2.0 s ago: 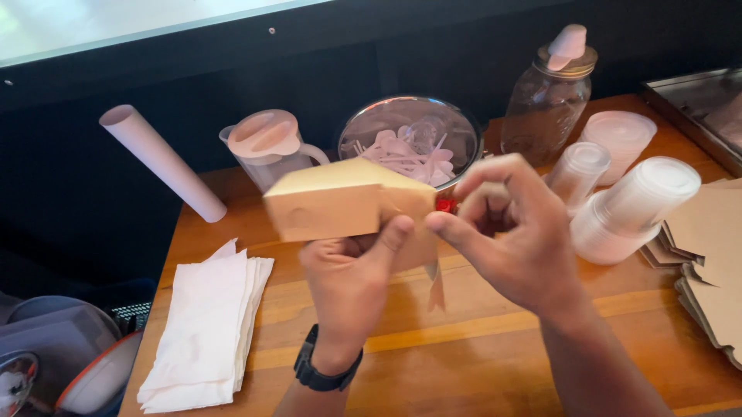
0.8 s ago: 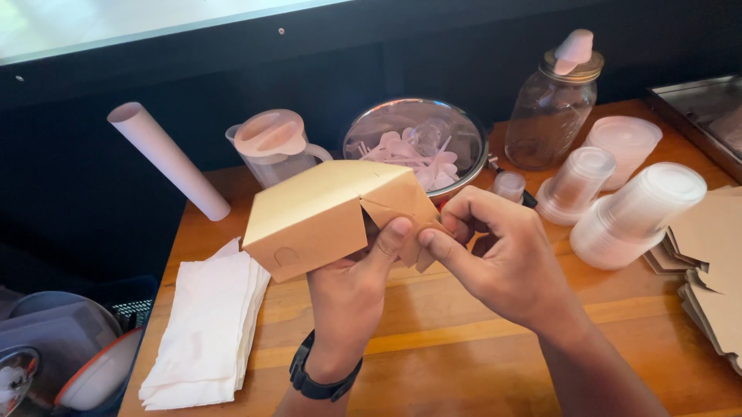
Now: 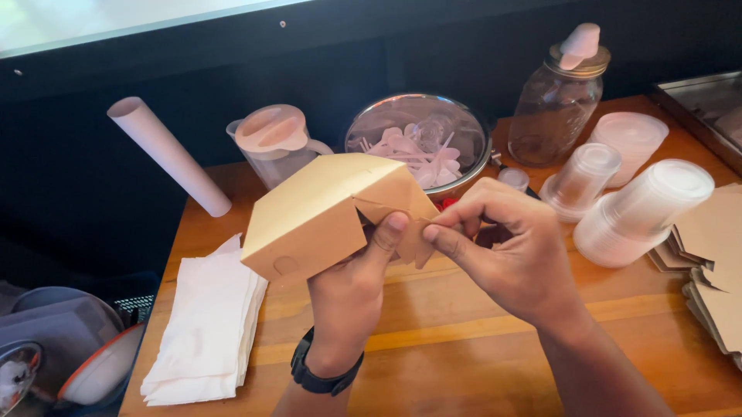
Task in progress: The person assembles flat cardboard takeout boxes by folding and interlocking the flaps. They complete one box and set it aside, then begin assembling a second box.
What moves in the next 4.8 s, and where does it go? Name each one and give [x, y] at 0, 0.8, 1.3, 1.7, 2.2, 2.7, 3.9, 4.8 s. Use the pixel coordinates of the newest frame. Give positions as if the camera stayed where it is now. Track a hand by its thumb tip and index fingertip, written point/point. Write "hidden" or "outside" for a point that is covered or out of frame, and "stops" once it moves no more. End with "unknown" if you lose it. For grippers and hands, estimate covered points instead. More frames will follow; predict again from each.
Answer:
brown cardboard takeout box: [342, 211] [355, 218] [376, 226] [382, 193] [407, 201] [432, 271] [424, 239] [402, 208]
left hand: [397, 220]/[358, 188] [330, 198]/[334, 171] [468, 261]/[428, 190] [390, 238]/[396, 184] [433, 221]/[439, 219] [434, 226]/[438, 209] [423, 216]/[421, 206] [396, 209]/[381, 182]
right hand: [425, 229]/[441, 235] [455, 329]/[437, 189] [462, 181]/[475, 160] [444, 282]/[414, 188] [455, 205]/[445, 190] [465, 204]/[490, 180] [456, 215]/[514, 181] [445, 248]/[462, 250]

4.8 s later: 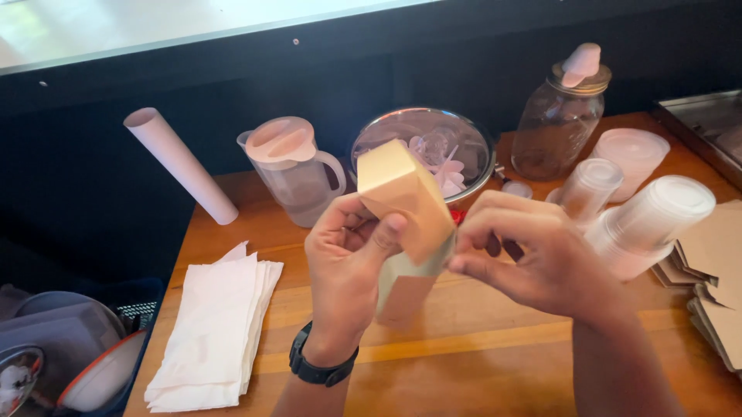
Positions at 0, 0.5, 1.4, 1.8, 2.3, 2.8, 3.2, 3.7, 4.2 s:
brown cardboard takeout box: [408, 220] [396, 224] [397, 222] [398, 216] [399, 210] [399, 212] [410, 238] [441, 264] [433, 286]
left hand: [402, 221]/[388, 194] [395, 220]/[384, 197] [401, 231]/[393, 187] [392, 229]/[380, 188] [402, 231]/[389, 191] [402, 231]/[393, 203] [431, 301]/[452, 307] [413, 315]/[418, 312] [396, 307]/[372, 272]
right hand: [449, 260]/[466, 262] [435, 236]/[442, 243] [439, 221]/[459, 228] [439, 234]/[445, 222] [445, 226]/[454, 224] [442, 227]/[450, 227] [562, 172]/[529, 202] [480, 246]/[481, 222] [478, 270]/[476, 231]

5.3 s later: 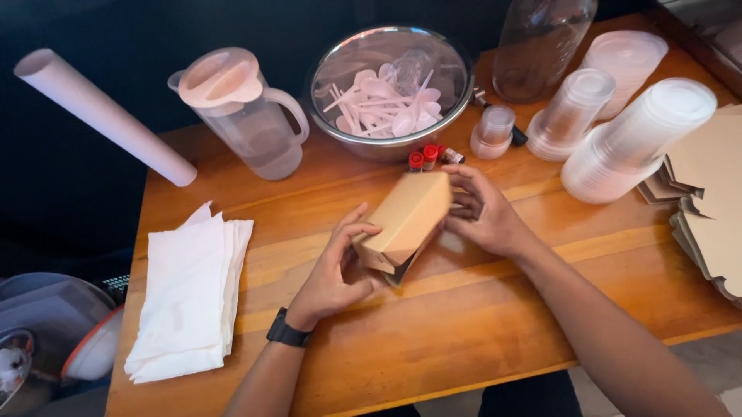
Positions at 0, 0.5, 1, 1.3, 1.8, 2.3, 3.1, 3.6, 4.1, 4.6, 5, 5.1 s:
brown cardboard takeout box: [403, 222] [401, 221] [378, 203] [378, 206] [347, 199] [272, 220] [282, 189] [266, 208] stops
brown cardboard takeout box blank: [712, 185] [712, 185] [712, 185] [712, 185] [712, 185] [712, 185] [712, 185] outside outside [476, 339] [423, 322] [421, 321]
left hand: [377, 285]/[378, 232] [394, 264]/[370, 207] [356, 249]/[340, 195] [367, 252]/[342, 193] [358, 263]/[341, 192] [299, 261]/[262, 234] [320, 222]/[289, 196] [372, 251]/[369, 247] [399, 281]/[429, 269] [424, 263]/[431, 243] [367, 239]/[368, 232] [366, 237]/[368, 230]
right hand: [441, 225]/[447, 168] [427, 201]/[438, 193] [402, 237]/[390, 227] [401, 254]/[400, 185] [408, 226]/[385, 214] [413, 217]/[411, 203] outside outside outside [423, 402]/[409, 378] [412, 222]/[405, 189] [411, 219]/[404, 186]

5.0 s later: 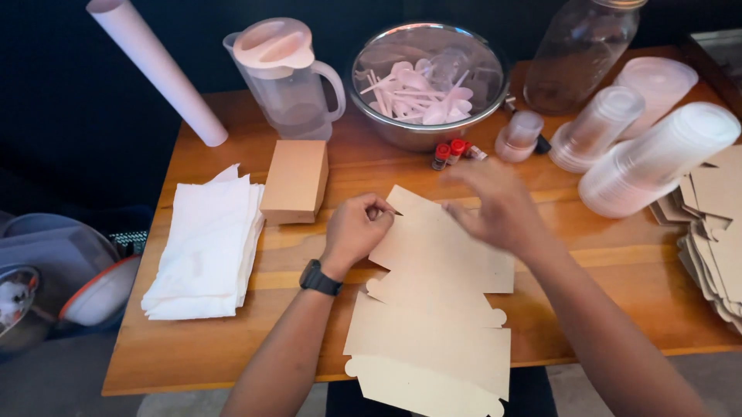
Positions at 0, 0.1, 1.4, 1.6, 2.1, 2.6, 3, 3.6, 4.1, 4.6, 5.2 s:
brown cardboard takeout box blank: [435, 303] [434, 301] [451, 289] [454, 289] [462, 290] [460, 291] [452, 285] [443, 270] stops
left hand: [392, 218]/[393, 212] [391, 216]/[394, 210] [393, 209]/[389, 194] [397, 207]/[393, 195] [403, 207]/[400, 195] [401, 210]/[400, 191] [408, 210]/[402, 185] [400, 191]/[397, 195] [420, 207]/[404, 172] [385, 194]/[408, 191] [393, 215]/[405, 216]
right hand: [441, 206]/[439, 173] [438, 204]/[437, 171] [516, 172]/[480, 176] [498, 189]/[466, 174] [473, 196]/[465, 180] [470, 199]/[463, 167] [471, 209]/[463, 173] [470, 193]/[472, 182] [460, 191]/[460, 162] [476, 185]/[458, 185] [472, 205]/[458, 207]

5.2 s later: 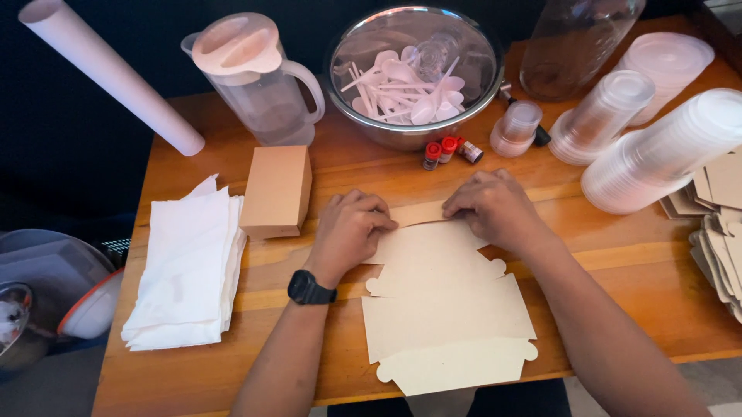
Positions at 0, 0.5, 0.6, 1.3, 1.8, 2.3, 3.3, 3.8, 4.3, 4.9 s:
brown cardboard takeout box blank: [441, 292] [440, 292] [440, 294] [424, 255] [425, 258] [423, 275] [415, 251] [412, 253] [423, 238] [431, 197]
left hand: [379, 228]/[392, 230] [384, 234]/[391, 220] [384, 230]/[392, 212] [382, 204]/[373, 194] [385, 232]/[382, 208] [388, 250]/[393, 246] [369, 203]/[368, 185] [379, 198]/[375, 211] [365, 173]/[367, 205] [374, 204]/[373, 186]
right hand: [465, 212]/[450, 216] [436, 229]/[424, 210] [433, 225]/[424, 209] [457, 184]/[501, 123] [469, 203]/[469, 188] [490, 262]/[468, 261] [475, 179]/[452, 168] [443, 190]/[432, 185] [450, 163]/[448, 158] [470, 157]/[474, 145]

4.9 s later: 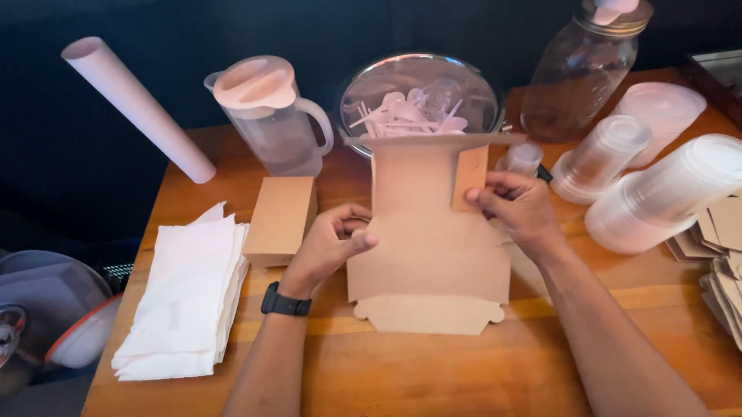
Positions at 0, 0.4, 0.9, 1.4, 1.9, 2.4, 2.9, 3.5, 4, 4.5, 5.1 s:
brown cardboard takeout box blank: [431, 232] [433, 217] [428, 232] [419, 225] [424, 232] [425, 225] [438, 256] [432, 193] [444, 187] [445, 236] [486, 328]
left hand: [375, 236]/[374, 219] [356, 210]/[367, 213] [377, 250]/[383, 229] [373, 233]/[369, 230] [390, 240]/[385, 236] [407, 260]/[378, 203] [385, 247]/[366, 181] [374, 227]/[377, 203] [398, 253]/[378, 187] [374, 289]/[394, 211] [439, 311]/[409, 220]
right hand: [470, 194]/[474, 182] [473, 190]/[479, 159] [464, 206]/[466, 181] [500, 200]/[479, 187] [483, 220]/[464, 205] [462, 219]/[461, 197] [480, 218]/[467, 191] [481, 190]/[484, 171] [493, 190]/[514, 150] [404, 406]/[433, 350] [557, 302]/[596, 279]

